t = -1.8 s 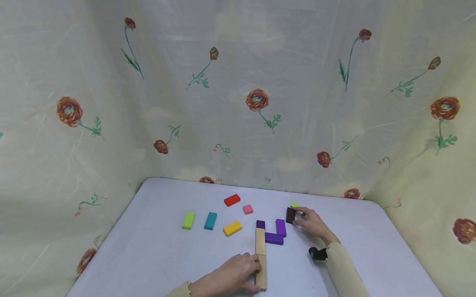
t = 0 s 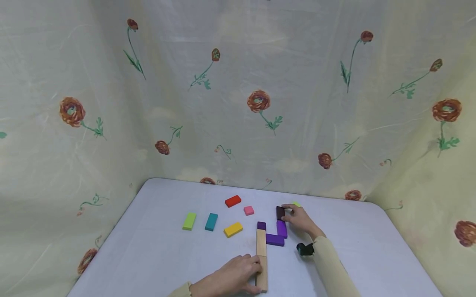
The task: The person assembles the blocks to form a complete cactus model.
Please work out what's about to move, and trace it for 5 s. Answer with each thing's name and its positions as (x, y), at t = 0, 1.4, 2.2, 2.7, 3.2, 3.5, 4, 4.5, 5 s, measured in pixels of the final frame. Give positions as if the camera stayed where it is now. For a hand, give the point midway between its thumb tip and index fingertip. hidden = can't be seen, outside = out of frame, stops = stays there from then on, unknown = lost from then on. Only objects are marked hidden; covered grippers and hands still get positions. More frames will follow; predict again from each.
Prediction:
left hand: (266, 275) (267, 274) (267, 274) (267, 275) (267, 275) (263, 263) (244, 222) (241, 225) (241, 225)
right hand: (284, 208) (285, 208) (286, 207) (285, 214) (283, 219) stops

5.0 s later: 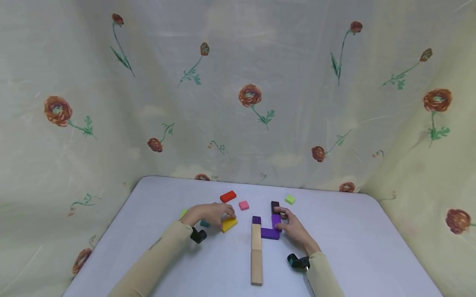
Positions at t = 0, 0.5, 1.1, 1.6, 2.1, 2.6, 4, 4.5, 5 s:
yellow rectangular block: (228, 224) (229, 224) (234, 224) (238, 222) (245, 214) (250, 206) (257, 209) stops
small pink square block: (244, 205) (244, 205) (244, 205) (244, 205) (245, 202) (247, 196) stops
left hand: (236, 220) (235, 220) (240, 220) (244, 219) (252, 211) (255, 204) (261, 204) stops

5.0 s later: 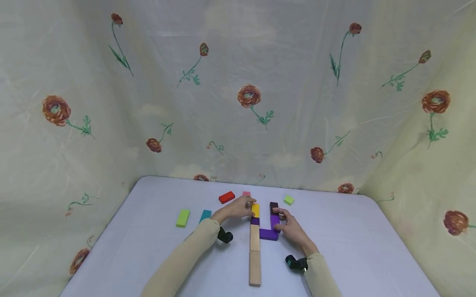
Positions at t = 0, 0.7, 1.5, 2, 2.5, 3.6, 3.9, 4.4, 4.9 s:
red rectangular block: (227, 197) (227, 197) (227, 197) (229, 201) (230, 203) (251, 207) (249, 203) (247, 198) (251, 197)
left hand: (259, 204) (241, 192) (235, 195) (235, 198) (236, 199) (255, 202) (254, 199) (252, 194) (255, 192)

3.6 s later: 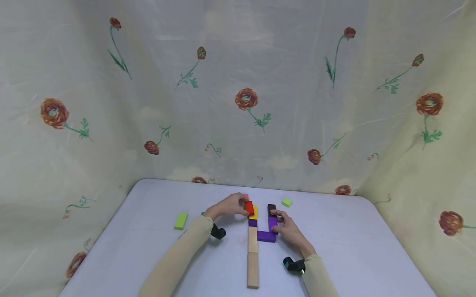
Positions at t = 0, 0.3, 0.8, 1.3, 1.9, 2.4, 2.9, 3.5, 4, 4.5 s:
red rectangular block: (249, 209) (247, 205) (245, 200) (249, 199) (252, 199) stops
left hand: (253, 204) (252, 201) (250, 196) (253, 194) (257, 195) (258, 196) (258, 196) (258, 196) (258, 195) (252, 193)

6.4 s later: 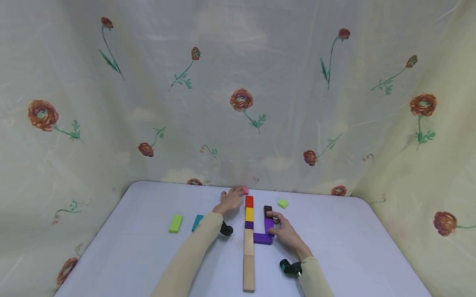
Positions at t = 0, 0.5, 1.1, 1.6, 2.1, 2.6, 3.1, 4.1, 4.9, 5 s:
left hand: (248, 191) (250, 192) (251, 194) (251, 194) (253, 211) (255, 238) (255, 251) stops
right hand: (271, 217) (271, 217) (271, 217) (271, 217) (271, 217) (271, 217) (271, 217) (278, 209) (261, 231) (260, 233)

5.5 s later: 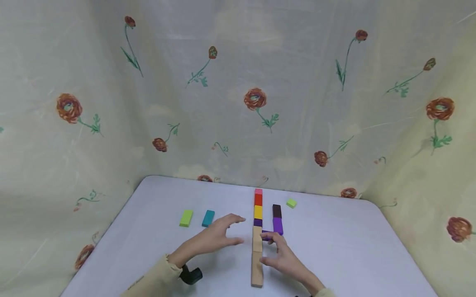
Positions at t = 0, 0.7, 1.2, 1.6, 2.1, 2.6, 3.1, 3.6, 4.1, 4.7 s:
teal rectangular block: (208, 218) (208, 218) (209, 218) (208, 217) (208, 217) (208, 217) (212, 218) (211, 218) (213, 218) (223, 217)
left hand: (250, 224) (220, 212) (218, 213) (218, 214) (218, 214) (218, 214) (218, 214) (217, 214) (218, 214) (229, 212)
right hand: (263, 240) (261, 248) stops

